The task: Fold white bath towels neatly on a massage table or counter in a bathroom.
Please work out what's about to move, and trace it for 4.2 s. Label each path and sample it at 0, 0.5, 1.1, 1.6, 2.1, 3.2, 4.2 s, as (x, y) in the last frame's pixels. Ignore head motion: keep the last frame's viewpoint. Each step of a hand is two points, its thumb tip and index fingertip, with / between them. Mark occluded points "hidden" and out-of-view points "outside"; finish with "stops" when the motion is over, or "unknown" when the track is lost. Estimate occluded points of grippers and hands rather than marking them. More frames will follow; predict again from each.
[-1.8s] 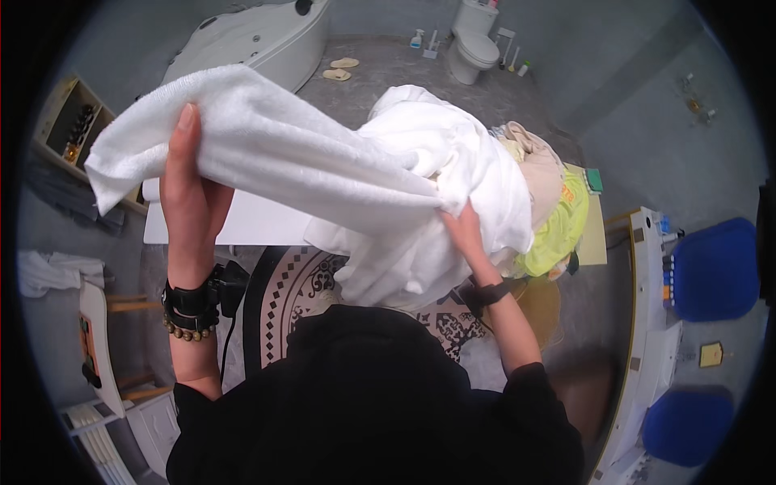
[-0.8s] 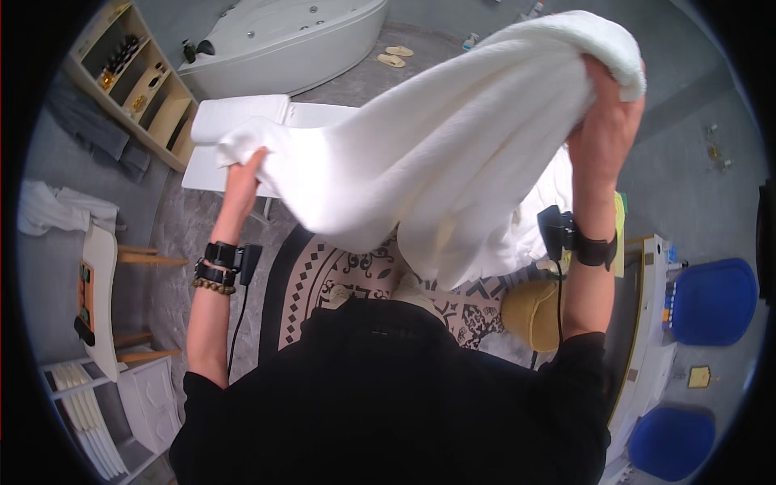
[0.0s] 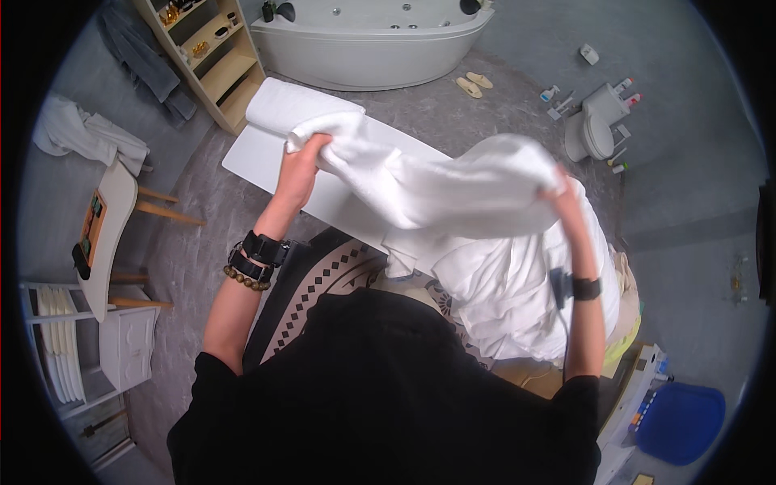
white bath towel: (436, 194) (428, 175) (462, 215) (466, 204) (470, 222) (435, 193) (430, 197)
left hand: (328, 138)/(334, 127) (440, 217)/(475, 192) (408, 210)/(416, 206) (395, 122)/(397, 137) (396, 180)/(388, 170) (382, 123)/(388, 127) (446, 162)/(448, 161)
right hand: (539, 198)/(544, 174) (447, 214)/(453, 205) (568, 310)/(571, 303) (617, 316)/(609, 301) (593, 332)/(592, 319) (560, 270)/(559, 273) (439, 187)/(438, 178)

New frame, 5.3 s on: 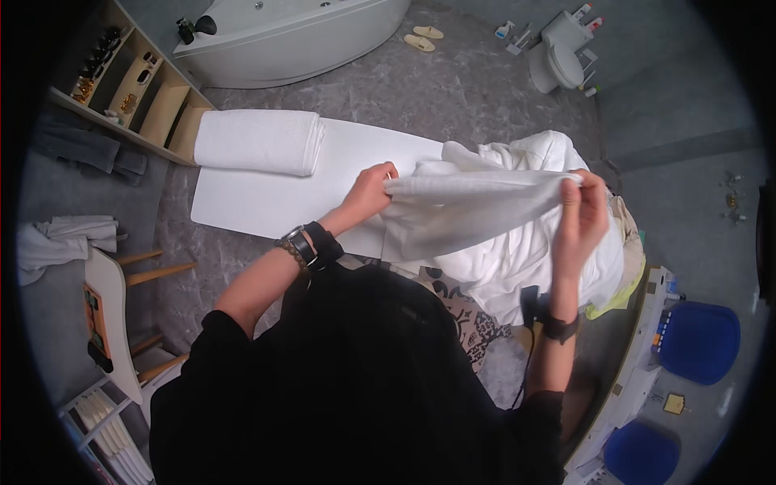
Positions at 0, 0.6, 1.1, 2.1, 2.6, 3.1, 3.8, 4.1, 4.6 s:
white bath towel: (461, 212) (477, 217) (478, 198) (404, 441) (478, 479) (484, 445) (395, 388) (420, 332) (515, 191)
left hand: (395, 191)/(399, 180) (394, 176)/(386, 178) (347, 120)/(339, 118) (157, 343)/(194, 339) outside/(407, 476) (381, 461)/(438, 443) (281, 354)/(299, 358) (290, 266)/(317, 264) (289, 9)/outside
right hand: (564, 179)/(563, 178) (614, 213)/(608, 212) (601, 205)/(594, 203) (600, 447)/(606, 432) outside (615, 455)/(618, 445) (549, 381)/(544, 371) (585, 310)/(579, 299) (694, 197)/(685, 179)

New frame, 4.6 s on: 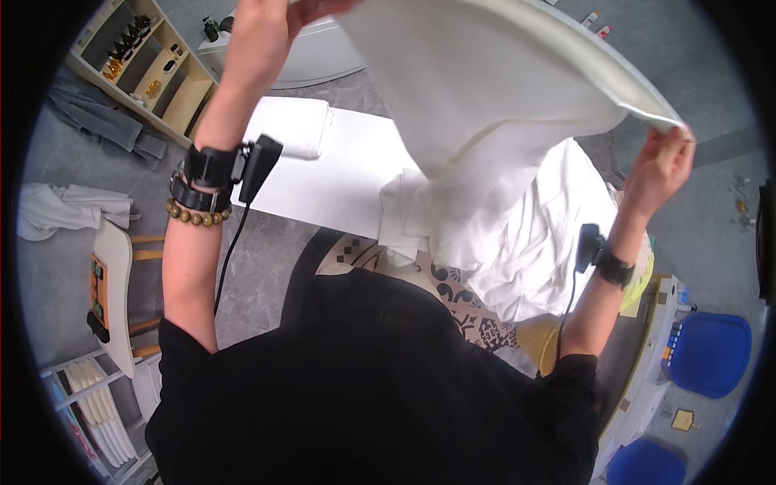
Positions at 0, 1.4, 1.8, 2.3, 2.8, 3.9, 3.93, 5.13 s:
white bath towel: (473, 109) (429, 175) (432, 162) (429, 166) (418, 187) (459, 46) (460, 43) (475, 162)
left hand: outside (331, 173)/(329, 168) (330, 124)/(329, 127) (332, 119)/(340, 115) (340, 152)/(345, 158) outside outside (381, 128)/(368, 122)
right hand: (682, 131)/(670, 117) (553, 168)/(544, 173) (555, 172)/(545, 175) (551, 183)/(542, 189) (506, 205)/(504, 216) (566, 55)/(552, 57) (573, 50)/(558, 51) (648, 160)/(636, 158)

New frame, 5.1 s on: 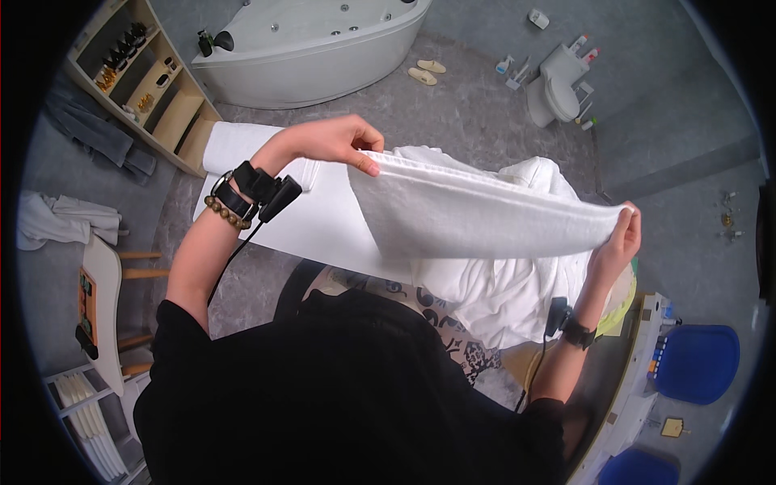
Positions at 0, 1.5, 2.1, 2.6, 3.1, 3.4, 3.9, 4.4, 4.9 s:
white bath towel: (467, 216) (350, 301) (383, 241) (380, 215) (396, 141) (440, 103) (430, 195) (322, 362) (295, 442)
left hand: (378, 179)/(364, 170) (282, 321)/(280, 320) (309, 282)/(304, 284) (331, 239)/(324, 243) (303, 126)/(306, 134) (278, 76)/(289, 92) (251, 133)/(265, 137) (240, 371)/(240, 361) (207, 470)/(222, 463)
right hand: (630, 208)/(619, 206) (404, 366)/(396, 369) (432, 251)/(426, 255) (395, 211)/(400, 216) (507, 85)/(500, 89) (618, 86)/(601, 82) (661, 201)/(647, 194) (518, 405)/(510, 399) outside

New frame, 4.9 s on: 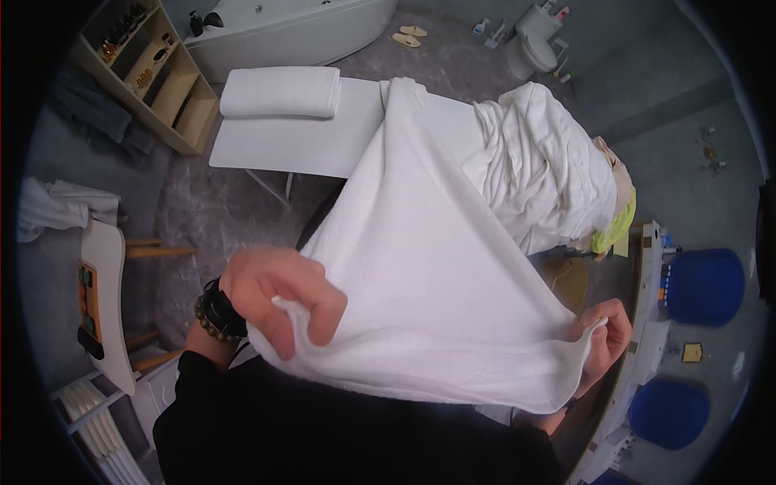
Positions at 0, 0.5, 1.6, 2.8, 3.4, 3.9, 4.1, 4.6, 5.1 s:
white bath towel: (418, 261) (427, 179) (403, 149) (408, 117) (423, 100) (423, 108) (420, 117) (426, 165) (447, 273)
left hand: (281, 358)/(305, 340) (365, 144)/(361, 154) (362, 181)/(361, 186) (364, 119)/(365, 124) (369, 83)/(369, 94) (375, 100)/(380, 103) (373, 108)/(375, 112) (376, 168)/(376, 163) (406, 296)/(402, 276)
right hand: (599, 328)/(588, 322) (543, 185)/(537, 189) (445, 192)/(449, 197) (470, 149)/(461, 141) (502, 127)/(495, 118) (497, 142)/(488, 133) (497, 155)/(489, 146) (501, 210)/(492, 196) (518, 296)/(508, 280)

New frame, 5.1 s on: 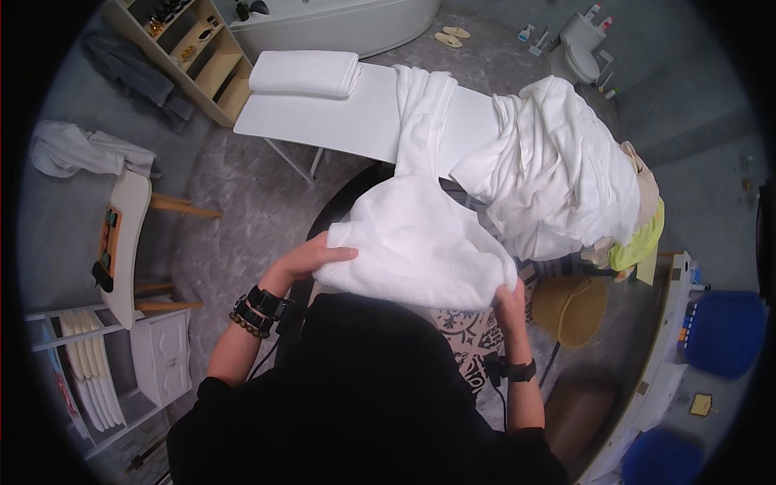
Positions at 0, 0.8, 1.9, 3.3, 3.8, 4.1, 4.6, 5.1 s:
white bath towel: (415, 242) (393, 282) (414, 121) (430, 52) (432, 52) (432, 51) (422, 65) (421, 66)
left hand: (358, 252)/(367, 237) (308, 267)/(322, 247) (348, 83)/(366, 92) outside outside outside outside/(378, 6) outside/(382, 19)
right hand: (497, 286)/(490, 268) (491, 320)/(493, 296) (499, 123)/(495, 117) (509, 78)/(501, 78) (517, 78)/(501, 71) (509, 97)/(509, 80) (512, 95)/(499, 95) (497, 94)/(472, 85)

